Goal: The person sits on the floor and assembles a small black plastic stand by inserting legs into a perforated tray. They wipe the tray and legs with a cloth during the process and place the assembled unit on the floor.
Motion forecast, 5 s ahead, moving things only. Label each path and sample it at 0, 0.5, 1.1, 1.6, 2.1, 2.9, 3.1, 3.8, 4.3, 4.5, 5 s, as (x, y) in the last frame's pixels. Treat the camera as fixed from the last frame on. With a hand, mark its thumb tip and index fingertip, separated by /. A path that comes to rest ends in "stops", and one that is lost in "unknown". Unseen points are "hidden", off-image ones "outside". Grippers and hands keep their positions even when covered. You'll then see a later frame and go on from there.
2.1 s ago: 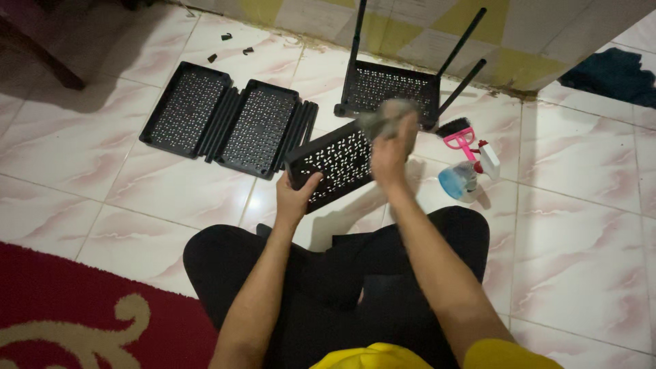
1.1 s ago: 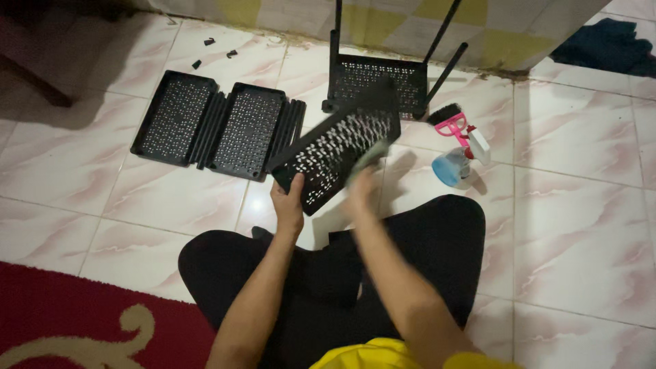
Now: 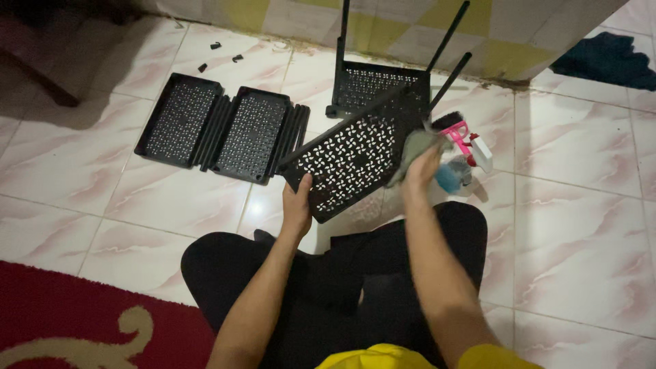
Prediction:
black perforated plastic tray: (351, 154) (370, 176) (349, 174) (355, 170) (357, 163) (367, 170) (371, 174) (358, 165) (338, 165) (336, 152) (334, 135)
gray-green cloth: (415, 150) (368, 143) (399, 143) (395, 142) (320, 191) (345, 184) (333, 176) (323, 185) (378, 164) (326, 197) (329, 184)
left hand: (307, 174)/(309, 167) (315, 179)/(311, 167) (305, 174)/(308, 167) (292, 169)/(306, 166) (285, 173)/(304, 172) (296, 172)/(311, 169) (309, 184)/(304, 163) (276, 173)/(300, 168) (268, 180)/(288, 166) (262, 180)/(281, 168) (266, 179)/(286, 168)
right hand: (427, 136)/(411, 130) (323, 159)/(327, 154) (363, 150)/(368, 124) (385, 143)/(399, 117) (295, 221)/(294, 187) (311, 210)/(309, 179) (297, 186)/(291, 157) (309, 207)/(304, 178) (387, 162)/(393, 162) (348, 191)/(345, 186) (350, 176)/(356, 175)

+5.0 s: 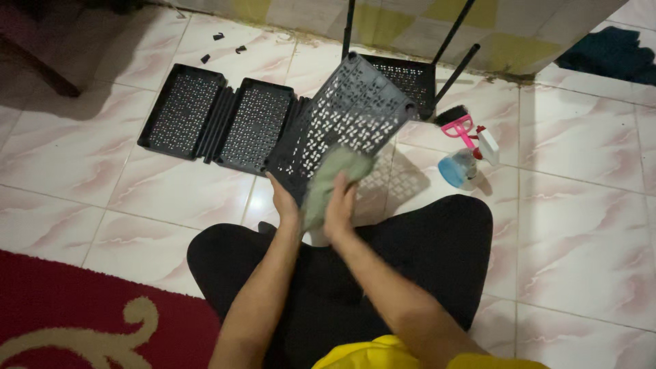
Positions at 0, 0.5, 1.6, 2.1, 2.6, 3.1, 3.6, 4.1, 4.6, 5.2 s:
black perforated plastic tray: (338, 130) (330, 162) (355, 155) (356, 156) (375, 168) (358, 157) (376, 171) (364, 141) (346, 139) (362, 152)
gray-green cloth: (333, 179) (358, 177) (332, 175) (431, 135) (354, 161) (401, 159) (331, 136) (340, 165) (325, 166) (329, 169)
left hand: (270, 173)/(289, 163) (279, 162)/(306, 158) (283, 161)/(305, 155) (288, 163)/(304, 153) (296, 168)/(313, 161) (289, 164)/(304, 151) (309, 169)/(315, 157) (312, 171)/(306, 154) (289, 162)/(295, 146) (297, 167)/(301, 152)
right hand: (354, 171)/(360, 170) (363, 199)/(369, 186) (313, 206)/(304, 194) (417, 170)/(411, 163) (321, 176)/(307, 159) (369, 195)/(362, 185) (329, 153)/(316, 133) (346, 131)/(338, 125) (311, 190)/(306, 172) (346, 159)/(336, 161)

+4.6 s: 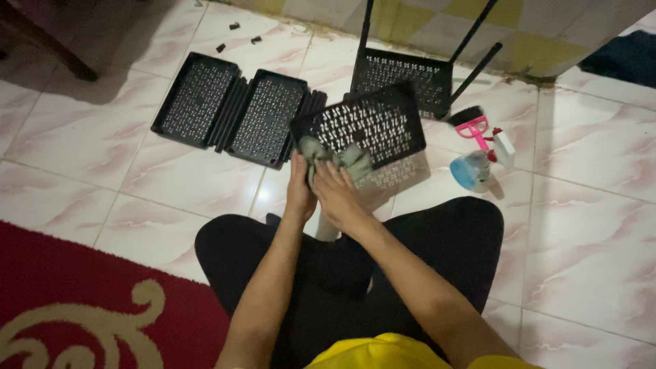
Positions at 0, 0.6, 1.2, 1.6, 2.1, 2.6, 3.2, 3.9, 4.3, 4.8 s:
black perforated plastic tray: (359, 133) (374, 147) (372, 158) (358, 145) (353, 127) (362, 152) (359, 152) (358, 176) (354, 176) (306, 139)
gray-green cloth: (336, 160) (340, 163) (392, 121) (434, 115) (336, 171) (384, 132) (383, 168) (403, 124) (417, 96) (340, 153)
left hand: (301, 154)/(307, 139) (308, 160)/(313, 145) (311, 163)/(312, 154) (293, 161)/(294, 151) (293, 159)/(295, 148) (306, 161)/(314, 150) (293, 156)/(305, 150) (317, 157)/(325, 151) (328, 165)/(329, 151) (280, 154)/(280, 140)
right hand: (321, 183)/(316, 165) (357, 153)/(348, 155) (406, 124)/(394, 117) (423, 139)/(421, 133) (330, 199)/(323, 180) (377, 123)/(380, 111) (392, 183)/(389, 158) (397, 131)/(378, 127) (407, 114)/(410, 100) (338, 185)/(332, 168)

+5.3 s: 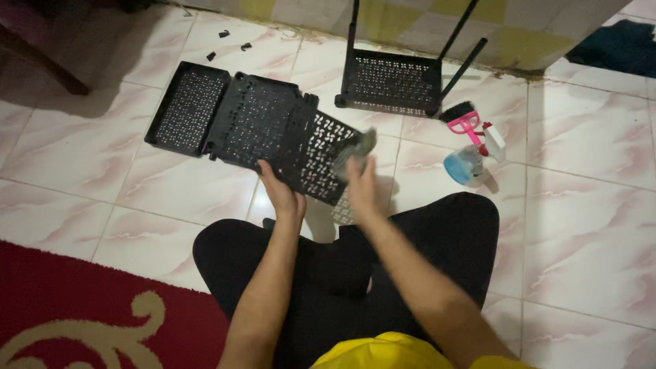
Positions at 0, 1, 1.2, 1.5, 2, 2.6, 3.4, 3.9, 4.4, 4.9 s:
black perforated plastic tray: (292, 138) (317, 149) (316, 141) (341, 169) (322, 146) (354, 179) (343, 133) (318, 153) (336, 182) (295, 152)
gray-green cloth: (355, 152) (353, 142) (345, 169) (363, 124) (342, 183) (323, 130) (352, 172) (358, 190) (327, 105) (354, 167)
left hand: (258, 163)/(261, 150) (290, 160)/(289, 147) (293, 161)/(291, 148) (313, 163)/(316, 152) (290, 157)/(298, 147) (330, 169)/(330, 153) (319, 162)/(305, 144) (276, 154)/(274, 147) (297, 159)/(300, 149) (255, 166)/(250, 157)
right hand: (359, 169)/(370, 164) (353, 155)/(354, 130) (328, 205)/(315, 179) (344, 160)/(341, 128) (334, 222)/(313, 195) (325, 126)/(310, 100) (354, 178)/(360, 171) (367, 197)/(357, 197) (338, 140)/(314, 126) (352, 200)/(339, 180)

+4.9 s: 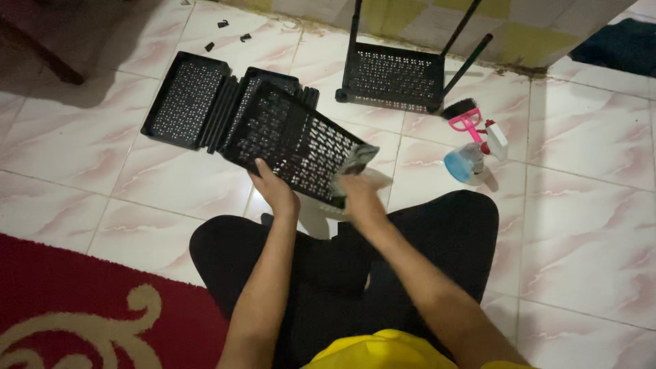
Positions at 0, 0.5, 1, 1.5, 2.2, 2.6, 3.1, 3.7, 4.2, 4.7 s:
black perforated plastic tray: (295, 147) (288, 140) (337, 165) (345, 160) (345, 144) (342, 141) (356, 144) stops
gray-green cloth: (355, 164) (374, 194) (380, 175) (379, 200) (377, 184) (412, 151) (450, 182) stops
black perforated tray with four legs: (394, 77) (394, 77) (394, 77) (394, 77) (394, 77) (394, 77) (394, 77) (394, 77) (416, 89) (435, 106)
spray bottle with blue liquid: (470, 159) (470, 159) (470, 159) (470, 159) (470, 159) (470, 159) (470, 159) (470, 159) (470, 159) (505, 166)
left hand: (255, 161)/(249, 151) (248, 150)/(244, 141) (312, 139)/(305, 132) (313, 164)/(309, 159) (309, 159)/(309, 147) (321, 155)/(321, 147) (360, 150)/(360, 141) (346, 62)/(319, 39) (359, 50)/(359, 47) (391, 86)/(387, 79)
right hand: (351, 196)/(338, 177) (382, 183)/(376, 180) (367, 171)/(372, 165) (367, 170)/(370, 170) (366, 153)/(372, 152) (397, 155)/(406, 155) (440, 149)/(445, 133) (453, 80)/(469, 66) (471, 106)/(481, 101) (508, 161)/(526, 155)

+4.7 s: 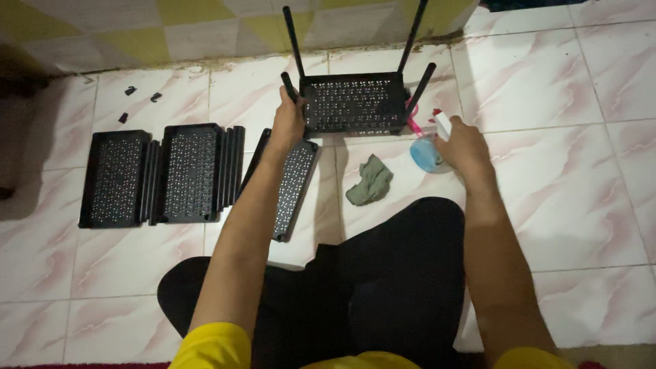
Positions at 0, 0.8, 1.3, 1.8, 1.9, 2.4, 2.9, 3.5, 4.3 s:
black perforated plastic tray: (290, 187) (273, 201) (267, 196) (266, 169) stops
black perforated tray with four legs: (354, 104) (367, 129) (366, 128) (352, 151) (353, 153) (356, 152) (359, 149) (360, 152) (364, 144)
spray bottle with blue liquid: (432, 147) (469, 153) stops
left hand: (300, 99)/(294, 94) (304, 200)/(289, 173) (303, 209)/(284, 189) (300, 184)/(283, 171) (293, 181)/(283, 170) (315, 161)/(313, 173) (305, 135)/(303, 155) (311, 158)/(315, 170) (313, 145)/(316, 162)
right hand: (434, 140)/(450, 128) (421, 145)/(451, 127) (305, 129)/(307, 123) (295, 170)/(295, 161) (293, 174)/(293, 162) (356, 191)/(350, 160) (363, 187)/(353, 160) (363, 187)/(355, 161) (367, 181)/(358, 157)

